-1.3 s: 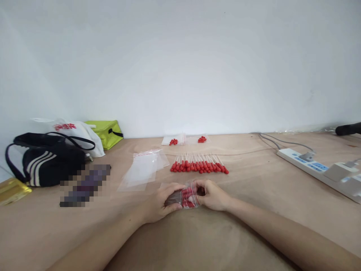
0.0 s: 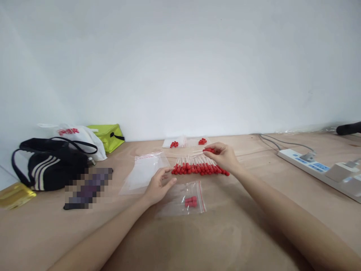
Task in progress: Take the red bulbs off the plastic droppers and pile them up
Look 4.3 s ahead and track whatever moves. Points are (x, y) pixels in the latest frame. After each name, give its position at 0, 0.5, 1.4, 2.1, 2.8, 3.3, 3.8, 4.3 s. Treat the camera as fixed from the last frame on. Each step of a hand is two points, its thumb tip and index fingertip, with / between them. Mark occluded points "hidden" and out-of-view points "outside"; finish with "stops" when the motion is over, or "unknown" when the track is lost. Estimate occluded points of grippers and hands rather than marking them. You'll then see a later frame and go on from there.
clear zip bag: (180, 199) (180, 199) (183, 198) (183, 198) (184, 195) (183, 196) (149, 170) (144, 167)
small bunch of red-bulb droppers: (203, 151) (184, 162) hidden hidden hidden hidden hidden hidden
small bunch of red-bulb droppers: (185, 202) (185, 202) (185, 202) (192, 199) (221, 150) (219, 166) hidden hidden
left hand: (176, 178)/(176, 169) (183, 172)/(181, 164) (182, 198)/(183, 190) (186, 208)/(190, 190) (187, 209)/(195, 195) (176, 189)/(176, 182) (144, 167)/(141, 159) (151, 175)/(149, 165)
right hand: (204, 153)/(204, 150) (187, 162)/(184, 161) (203, 199)/(203, 198) (198, 205)/(198, 200) (228, 151)/(226, 148) (217, 169)/(213, 165) (216, 177)/(210, 173) (209, 190)/(203, 185)

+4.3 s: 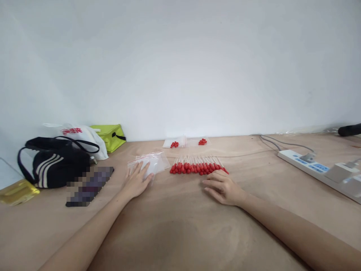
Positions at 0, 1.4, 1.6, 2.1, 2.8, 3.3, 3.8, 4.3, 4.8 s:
clear zip bag: (144, 166) (139, 175) stops
red dropper bulb: hidden (174, 176) (180, 184) (184, 183) (185, 186) (172, 180) (160, 178) hidden hidden
clear dropper tube: hidden (186, 169) (193, 183) (194, 183) (192, 186) (195, 182) (194, 180) (193, 183) (193, 187)
left hand: (150, 174)/(149, 165) (171, 179)/(174, 178) (177, 187)/(181, 187) (182, 188)/(187, 181) (184, 187)/(185, 191) (171, 180)/(175, 180) (164, 178)/(162, 179) (180, 177)/(178, 173) (174, 170)/(174, 167)
right hand: (208, 190)/(202, 184) (207, 183)/(205, 179) (202, 189)/(201, 178) (194, 182)/(194, 185) (194, 186)/(193, 190) (200, 184)/(198, 184) (199, 182)/(195, 183) (185, 193)/(191, 188) (204, 179)/(201, 175)

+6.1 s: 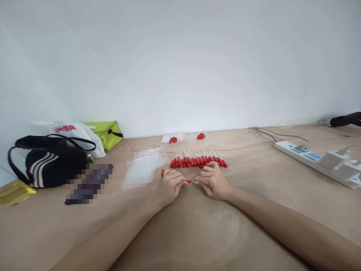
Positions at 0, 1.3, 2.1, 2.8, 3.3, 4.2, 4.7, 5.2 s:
red dropper bulb: (188, 181) hidden hidden (160, 172) (160, 172) (160, 172) hidden hidden
clear dropper tube: (196, 181) (192, 173) (192, 177) (192, 177) (192, 177) (192, 177) hidden hidden
red dropper bulb: hidden hidden (181, 178) (187, 183) (187, 186) (154, 165) hidden hidden
clear dropper tube: hidden hidden (193, 175) (195, 183) (194, 186) (199, 174) hidden hidden
left hand: (187, 180)/(186, 184) (174, 161)/(172, 162) (177, 179)/(176, 179) (189, 184)/(185, 187) (187, 185)/(185, 190) (159, 166)/(158, 164) (173, 163)/(174, 160) (167, 161)/(168, 157)
right hand: (196, 181)/(197, 184) (196, 174)/(192, 172) (196, 182)/(194, 170) (197, 183)/(195, 185) (197, 185)/(196, 187) (203, 173)/(201, 174) (194, 181)/(193, 178) (192, 180)/(193, 174)

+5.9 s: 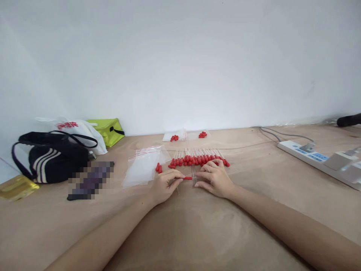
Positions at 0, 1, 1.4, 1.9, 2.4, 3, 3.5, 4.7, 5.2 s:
red dropper bulb: (187, 178) (193, 165) (187, 180) (188, 186) (158, 168) hidden hidden hidden hidden
clear dropper tube: (197, 178) (203, 170) (197, 180) (195, 186) (197, 173) (188, 173) hidden hidden hidden
left hand: (181, 179)/(186, 179) (188, 170)/(186, 172) (188, 183)/(191, 176) (185, 185)/(184, 190) (159, 170)/(162, 166) (173, 166)/(172, 164) (182, 162)/(183, 161) (185, 183)/(189, 178) (188, 185)/(184, 187)
right hand: (195, 183)/(195, 178) (203, 172)/(202, 174) (197, 182)/(194, 181) (197, 187)/(198, 189) (205, 177)/(200, 176) (187, 180)/(190, 177) (184, 193)/(186, 175) (199, 181)/(196, 181) (199, 184)/(200, 187)

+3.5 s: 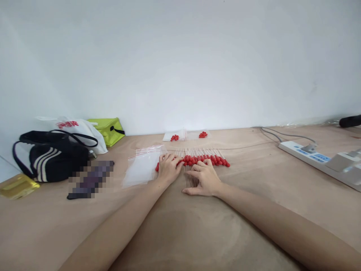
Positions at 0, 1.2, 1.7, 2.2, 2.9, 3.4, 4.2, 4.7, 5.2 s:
red dropper bulb: hidden (186, 179) (186, 184) (178, 180) (150, 164) hidden hidden hidden hidden
clear dropper tube: hidden (196, 179) (194, 185) (196, 181) (183, 173) hidden hidden hidden hidden
red dropper bulb: hidden hidden hidden hidden hidden hidden (169, 159) (184, 180) (186, 183)
clear dropper tube: hidden hidden hidden hidden hidden hidden (173, 147) (195, 179) (193, 183)
left hand: (182, 162)/(182, 161) (184, 183)/(189, 178) (187, 185)/(184, 187) (177, 180)/(176, 185) (154, 164)/(152, 162) (161, 164)/(161, 164) (167, 162)/(166, 165) (180, 182)/(179, 182) (184, 183)/(184, 185)
right hand: (184, 193)/(185, 175) (199, 181)/(196, 181) (199, 184)/(200, 187) (204, 182)/(206, 186) (183, 173)/(183, 177) (173, 193)/(181, 181) (204, 179)/(203, 171) (195, 184)/(192, 174) (196, 183)/(195, 185)

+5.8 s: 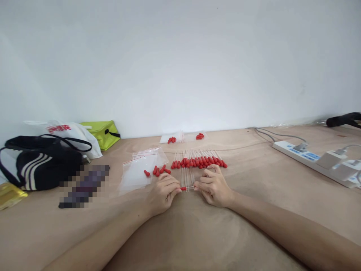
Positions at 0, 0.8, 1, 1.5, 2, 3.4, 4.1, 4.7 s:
red dropper bulb: (183, 188) (144, 166) hidden hidden hidden hidden hidden hidden
clear dropper tube: (191, 188) (182, 177) (181, 182) stops
red dropper bulb: hidden hidden hidden hidden hidden (184, 186) (185, 191) (154, 172)
left hand: (181, 188)/(182, 194) (149, 166)/(148, 162) (151, 168)/(148, 165) (153, 169)/(155, 164) (171, 167)/(169, 168) (185, 189)/(188, 184) (181, 190)/(182, 194) (151, 175)/(157, 169)
right hand: (196, 188)/(196, 190) (185, 171)/(183, 174) (180, 175)/(181, 180) (167, 198)/(176, 184) (194, 188)/(196, 185) (194, 186)/(191, 185) (196, 191)/(195, 193) (197, 183)/(192, 182)

